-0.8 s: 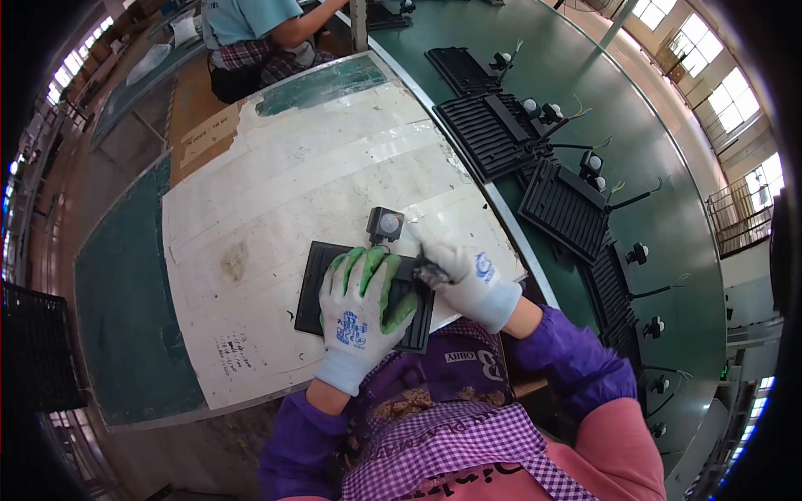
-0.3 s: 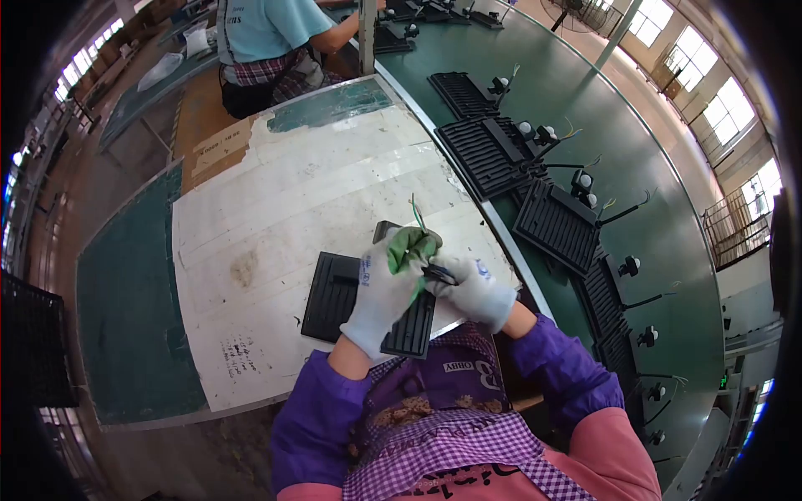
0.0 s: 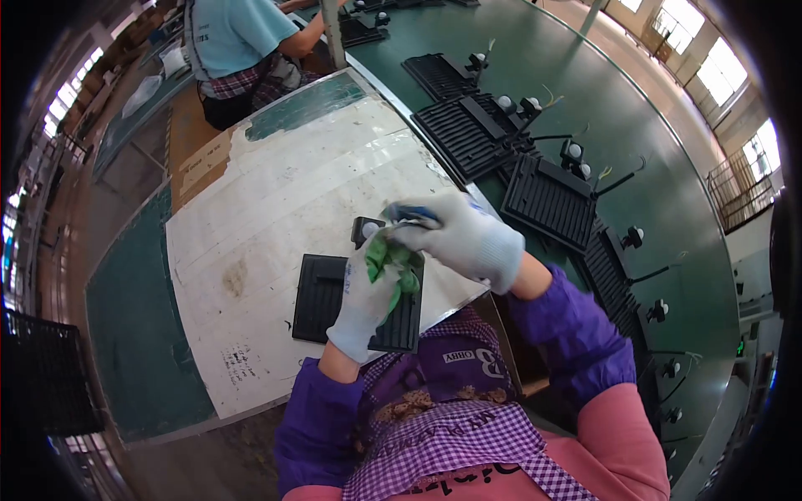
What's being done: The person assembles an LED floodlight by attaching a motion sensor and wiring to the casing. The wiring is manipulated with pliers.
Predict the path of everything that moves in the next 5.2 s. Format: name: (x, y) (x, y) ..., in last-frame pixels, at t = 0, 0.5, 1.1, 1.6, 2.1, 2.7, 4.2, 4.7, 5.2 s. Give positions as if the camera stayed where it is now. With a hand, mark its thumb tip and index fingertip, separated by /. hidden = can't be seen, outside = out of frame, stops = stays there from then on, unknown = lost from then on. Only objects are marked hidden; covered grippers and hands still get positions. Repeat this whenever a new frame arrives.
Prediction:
black LED floodlight with motion sensor and cable: (357, 303) (364, 298) (364, 286) (360, 292) (350, 297) (360, 304) (361, 298) (376, 289) (381, 285)
blue-handled pliers: (415, 217) (420, 208) (450, 221) (482, 259) (466, 230) (416, 325) (452, 212) (445, 212) (436, 217)
left hand: (402, 249)/(407, 235) (405, 250)/(409, 224) (423, 262)/(424, 256) (346, 285)/(335, 252) (338, 285)/(325, 259) (362, 230)/(353, 216) (432, 237)/(422, 218) (424, 233)/(415, 210) (408, 243)/(407, 225)
right hand: (403, 228)/(395, 217) (400, 222)/(401, 229) (426, 221)/(424, 232) (465, 271)/(471, 245) (432, 282)/(433, 275) (426, 334)/(407, 310) (440, 200)/(430, 206) (428, 188)/(422, 211) (421, 203)/(409, 217)

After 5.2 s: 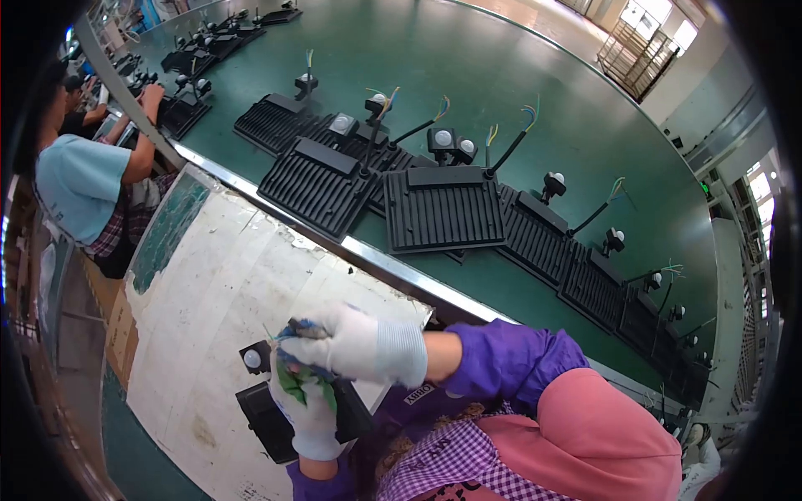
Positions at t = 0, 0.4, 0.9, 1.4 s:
black LED floodlight with motion sensor and cable: (302, 415) (291, 406) (303, 412) (505, 343)
blue-handled pliers: (305, 344) (316, 350) (393, 392) (560, 378)
left hand: (302, 364)/(294, 339) (322, 378)/(313, 358) (264, 428)/(238, 414) (466, 383)/(438, 344)
right hand: (279, 348)/(281, 357) (294, 342)/(291, 351) (380, 405)/(398, 405) (553, 359)/(544, 345)

